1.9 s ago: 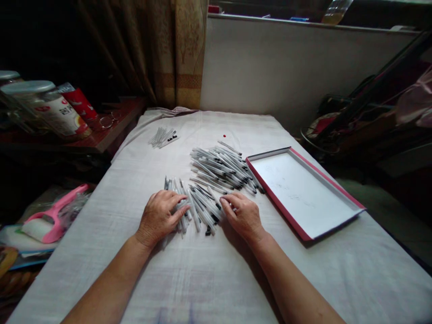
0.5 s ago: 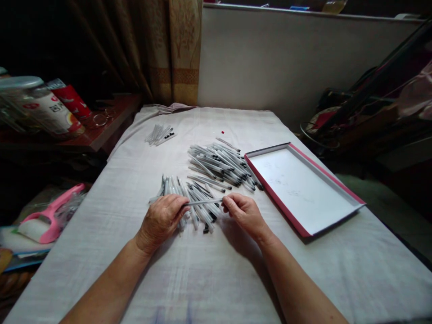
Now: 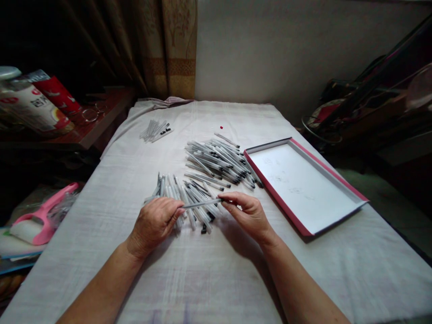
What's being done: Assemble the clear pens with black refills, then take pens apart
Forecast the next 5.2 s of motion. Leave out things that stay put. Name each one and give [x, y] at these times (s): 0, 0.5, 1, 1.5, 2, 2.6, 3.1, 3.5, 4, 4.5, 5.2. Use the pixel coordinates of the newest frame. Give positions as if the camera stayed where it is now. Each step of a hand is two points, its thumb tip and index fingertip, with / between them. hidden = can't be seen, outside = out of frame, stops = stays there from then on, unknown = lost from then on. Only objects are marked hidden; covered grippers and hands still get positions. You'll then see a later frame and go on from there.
clear pen with black end: [201, 203] [201, 204] [201, 203] [199, 202] [196, 201] [194, 205] [162, 184] [193, 200] [198, 215] [203, 194] hidden
left hand: [183, 210]/[184, 208] [183, 210]/[185, 207] [183, 210]/[185, 207] [180, 208]/[181, 207] [178, 207]/[179, 204] [177, 208]/[179, 204] [150, 191]/[149, 187] [176, 205]/[177, 199] [190, 218]/[182, 217] [159, 191]/[156, 203] [179, 202]/[181, 193]
right hand: [222, 203]/[217, 198] [222, 202]/[219, 200] [221, 203]/[216, 199] [223, 201]/[220, 199] [215, 203]/[213, 203] [215, 206]/[212, 209] [229, 194]/[226, 195] [216, 206]/[214, 199] [208, 217]/[208, 222] [219, 203]/[213, 198] [224, 194]/[221, 188]

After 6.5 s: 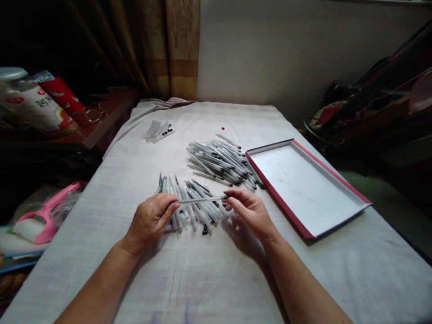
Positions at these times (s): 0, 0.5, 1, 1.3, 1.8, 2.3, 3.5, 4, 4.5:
clear pen with black end: [200, 200] [201, 200] [201, 201] [201, 202] [190, 201] [194, 204] [170, 183] [198, 211] [202, 207]
left hand: [178, 205]/[178, 203] [179, 206]/[180, 204] [178, 206]/[179, 203] [178, 206]/[179, 205] [171, 204]/[163, 222] [173, 207]/[170, 219] [152, 192]/[150, 198] [182, 213]/[184, 206] [155, 195]/[149, 216]
right hand: [227, 198]/[224, 197] [224, 200]/[221, 197] [224, 200]/[221, 202] [223, 204]/[221, 202] [226, 200]/[223, 198] [222, 202]/[216, 198] [211, 215]/[207, 218] [217, 205]/[214, 212] [222, 209]/[222, 215]

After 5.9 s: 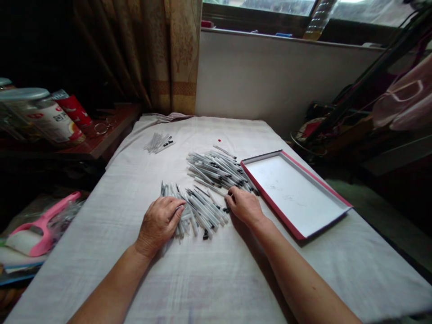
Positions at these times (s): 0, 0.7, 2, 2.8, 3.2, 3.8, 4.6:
clear pen with black end: [213, 188] [206, 206] [208, 207] [202, 211] [196, 206] [192, 205] [171, 201]
left hand: [182, 208]/[186, 204] [185, 212]/[186, 206] [187, 215]/[185, 218] [182, 216]/[175, 229] [178, 212]/[172, 229] [174, 212]/[172, 219] [158, 208]/[157, 210]
right hand: [228, 196]/[229, 197] [226, 204]/[227, 206] [230, 199]/[227, 207] [224, 207]/[221, 205] [227, 201]/[223, 197] [217, 202]/[212, 200] [228, 195]/[228, 198]

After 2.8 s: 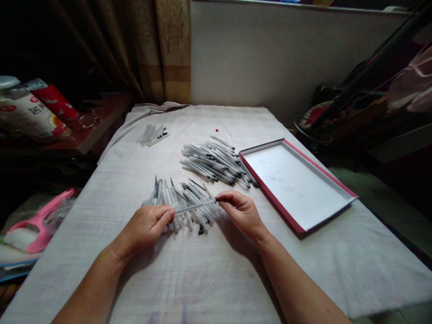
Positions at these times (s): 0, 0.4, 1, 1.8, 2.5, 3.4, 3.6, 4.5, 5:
clear pen with black end: [195, 207] [189, 202] [186, 200] [163, 197] [164, 194] [194, 216] [194, 207] hidden hidden
left hand: [174, 212]/[168, 225] [169, 208]/[164, 226] [166, 208]/[165, 215] [148, 205]/[148, 206] [147, 203]/[145, 202] [180, 219]/[182, 217] [162, 205]/[155, 224] [169, 200]/[170, 195] [165, 199]/[168, 195]
right hand: [219, 202]/[216, 200] [222, 195]/[218, 191] [213, 196]/[207, 194] [223, 189]/[223, 192] [221, 192]/[214, 197] [206, 216]/[208, 227] [214, 207]/[213, 211] [210, 185]/[210, 184] [209, 174]/[211, 177]

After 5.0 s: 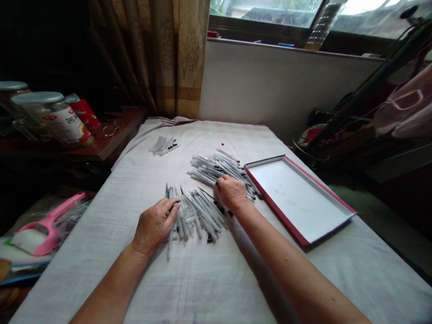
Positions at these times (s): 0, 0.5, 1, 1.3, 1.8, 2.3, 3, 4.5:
clear pen with black end: [206, 180] [205, 207] [208, 210] [207, 210] [207, 210] [207, 210] [199, 208] [177, 197]
left hand: [178, 205]/[179, 201] [189, 212]/[189, 205] [191, 215]/[189, 214] [190, 214]/[189, 214] [190, 214]/[188, 215] [191, 215]/[188, 214] [184, 213]/[182, 224] [162, 201]/[160, 199]
right hand: [218, 184]/[219, 186] [223, 202]/[222, 213] [225, 206]/[222, 206] [226, 206]/[222, 207] [226, 206]/[220, 204] [225, 206]/[222, 206] [230, 204]/[227, 200] [238, 199]/[234, 206]

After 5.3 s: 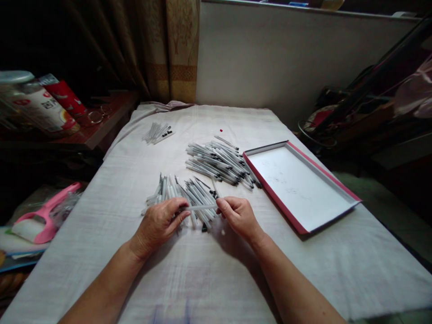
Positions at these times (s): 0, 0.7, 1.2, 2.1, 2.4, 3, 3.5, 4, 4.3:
clear pen with black end: [201, 208] [220, 187] hidden hidden hidden hidden hidden hidden hidden
clear pen with black end: hidden hidden [204, 175] [203, 174] [198, 188] [201, 202] stops
left hand: [188, 211]/[188, 206] [164, 195]/[156, 210] [173, 197]/[171, 194] [171, 196]/[171, 193] [177, 199]/[176, 184] [182, 208]/[181, 205] [182, 209]/[183, 209] stops
right hand: [217, 198]/[218, 217] [231, 190]/[228, 195] [206, 203]/[203, 198] [218, 176]/[218, 178] [221, 193]/[221, 199] [223, 201]/[220, 202] [225, 196]/[223, 207] [223, 201]/[222, 205] [224, 198]/[220, 204]

